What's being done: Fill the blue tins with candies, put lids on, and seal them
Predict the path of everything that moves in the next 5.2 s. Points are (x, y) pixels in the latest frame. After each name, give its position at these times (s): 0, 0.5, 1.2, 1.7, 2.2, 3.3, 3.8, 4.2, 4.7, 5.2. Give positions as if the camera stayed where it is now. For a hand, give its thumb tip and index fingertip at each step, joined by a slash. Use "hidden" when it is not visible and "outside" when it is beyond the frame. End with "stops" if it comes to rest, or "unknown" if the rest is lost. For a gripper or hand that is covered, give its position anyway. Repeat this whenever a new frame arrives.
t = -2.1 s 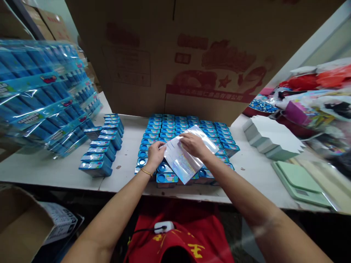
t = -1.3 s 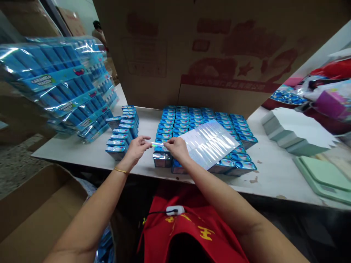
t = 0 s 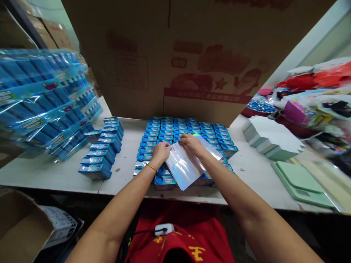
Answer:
holographic sticker strip: hidden (180, 139) (138, 154) (142, 156) stops
holographic sticker strip: hidden hidden hidden hidden hidden hidden hidden (187, 141) (153, 148) (141, 149)
left hand: (171, 147)/(171, 147) (166, 146)/(167, 146) (133, 153)/(131, 148) (137, 155)/(135, 153) (173, 153)/(172, 148) (172, 152)/(173, 149) (172, 152)/(172, 149) (173, 151)/(173, 148) (149, 150)/(147, 146) (135, 149)/(133, 145)
right hand: (181, 142)/(179, 143) (184, 134)/(184, 137) (147, 152)/(147, 154) (149, 159)/(149, 159) (183, 143)/(180, 142) (189, 145)/(187, 146) (187, 149)/(183, 146) (189, 138)/(189, 141) (161, 143)/(163, 146) (149, 147)/(149, 149)

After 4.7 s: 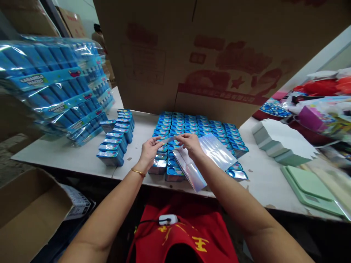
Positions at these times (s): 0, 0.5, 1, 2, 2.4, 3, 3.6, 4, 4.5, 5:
holographic sticker strip: (167, 140) (154, 141) (156, 141) stops
holographic sticker strip: hidden hidden hidden hidden (206, 141) (180, 135) (156, 134) (157, 137) stops
left hand: (165, 141)/(161, 137) (149, 140)/(147, 136) (152, 141)/(150, 140) (191, 146)/(192, 146) (189, 147)/(190, 147) (176, 133)/(174, 132) (151, 132)/(148, 129) (152, 137)/(149, 134) (195, 145)/(192, 143) (195, 145)/(195, 145)
right hand: (176, 136)/(177, 139) (162, 139)/(161, 141) (163, 141)/(162, 141) (205, 143)/(200, 141) (211, 144)/(208, 144) (188, 132)/(188, 134) (164, 133)/(164, 134) (164, 136)/(163, 137) (213, 131)/(206, 130) (211, 142)/(208, 143)

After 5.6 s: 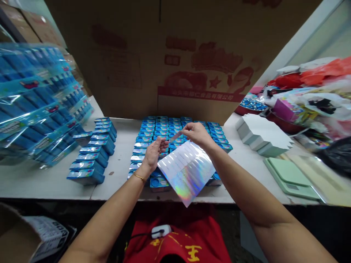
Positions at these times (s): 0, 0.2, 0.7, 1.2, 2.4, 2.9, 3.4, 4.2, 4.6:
holographic sticker strip: (176, 136) (160, 138) (140, 137) (140, 140) stops
holographic sticker strip: hidden hidden hidden hidden hidden (184, 131) (148, 134) (142, 135) (144, 134)
left hand: (161, 138)/(167, 140) (155, 143)/(152, 140) (134, 137)/(132, 135) (135, 138)/(133, 135) (180, 147)/(180, 148) (175, 140)/(176, 140) (141, 130)/(141, 133) (139, 134)/(136, 131) (138, 131)/(137, 129)
right hand: (181, 131)/(182, 134) (167, 134)/(169, 135) (147, 134)/(148, 137) (147, 137)/(148, 139) (195, 146)/(191, 145) (189, 127)/(189, 130) (154, 131)/(157, 133) (149, 134)/(150, 135) (161, 128)/(156, 125)

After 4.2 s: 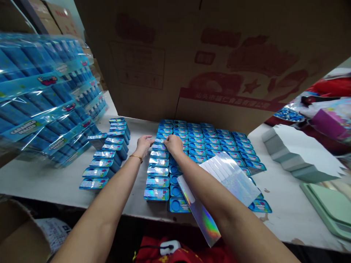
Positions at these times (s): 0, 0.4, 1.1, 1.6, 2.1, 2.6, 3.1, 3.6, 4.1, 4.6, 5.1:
holographic sticker sheet: (219, 190) (219, 190) (224, 196) (223, 198) (229, 199) (219, 195) (219, 195) (219, 195) (219, 195) (222, 197) (227, 196)
holographic sticker strip: hidden hidden hidden hidden (248, 160) (197, 145) (159, 134) (161, 135) (164, 134) stops
left hand: (156, 140)/(152, 136) (156, 137)/(155, 134) (208, 164)/(209, 163) (209, 165)/(211, 164) (209, 166)/(210, 167) (191, 147)/(188, 144) (153, 136)/(153, 131) (155, 135)/(155, 131) (156, 131)/(157, 130) (213, 163)/(213, 165) (215, 163)/(214, 167)
right hand: (167, 141)/(167, 141) (183, 137)/(177, 132) (228, 160)/(224, 160) (229, 162)/(220, 156) (253, 156)/(250, 158) (207, 141)/(208, 143) (168, 133)/(167, 135) (168, 135)/(167, 137) (182, 133)/(176, 130) (230, 156)/(222, 153) (258, 153)/(252, 154)

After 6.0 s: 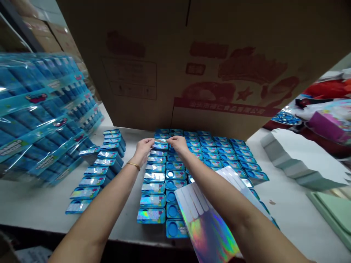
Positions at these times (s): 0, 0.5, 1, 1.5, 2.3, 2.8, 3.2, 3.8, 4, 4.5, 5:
holographic sticker sheet: (217, 216) (217, 216) (217, 216) (225, 217) (241, 247) outside outside outside outside (293, 246) (285, 242)
left hand: (157, 140)/(156, 141) (155, 139)/(153, 141) (153, 143)/(151, 142) (189, 210)/(181, 188) (206, 256)/(190, 214) outside/(201, 247) outside outside (227, 253)/(216, 251) (218, 192)/(221, 193) (220, 194)/(223, 195)
right hand: (167, 140)/(168, 142) (165, 140)/(163, 141) (177, 139)/(171, 136) (250, 189)/(245, 175) (279, 222)/(275, 213) (305, 261)/(293, 232) outside outside outside (223, 198)/(215, 191) (225, 202)/(216, 193)

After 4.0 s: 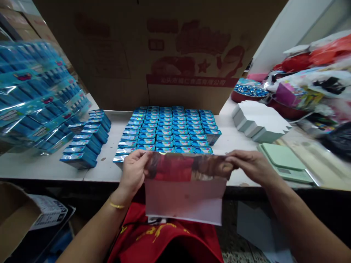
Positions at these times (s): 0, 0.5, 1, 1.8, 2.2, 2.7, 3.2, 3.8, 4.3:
holographic sticker sheet: (185, 184) (208, 157) (204, 156) (204, 156) (200, 156) stops
holographic sticker strip: hidden hidden hidden (171, 146) (160, 157) (135, 167) (138, 164) (138, 164) (142, 164)
left hand: (153, 152)/(151, 156) (169, 136)/(170, 136) (169, 136)/(170, 137) (166, 135)/(168, 136) (139, 139)/(149, 140) (126, 168)/(127, 163) (129, 163)/(131, 163) (130, 164)/(132, 163) (135, 166)/(136, 169)
right hand: (227, 156)/(224, 161) (171, 139)/(168, 137) (172, 141)/(170, 140) (175, 144)/(174, 145) (164, 158)/(164, 162) (142, 164)/(145, 168) (147, 161)/(147, 164) (149, 162)/(149, 164) (148, 162)/(149, 160)

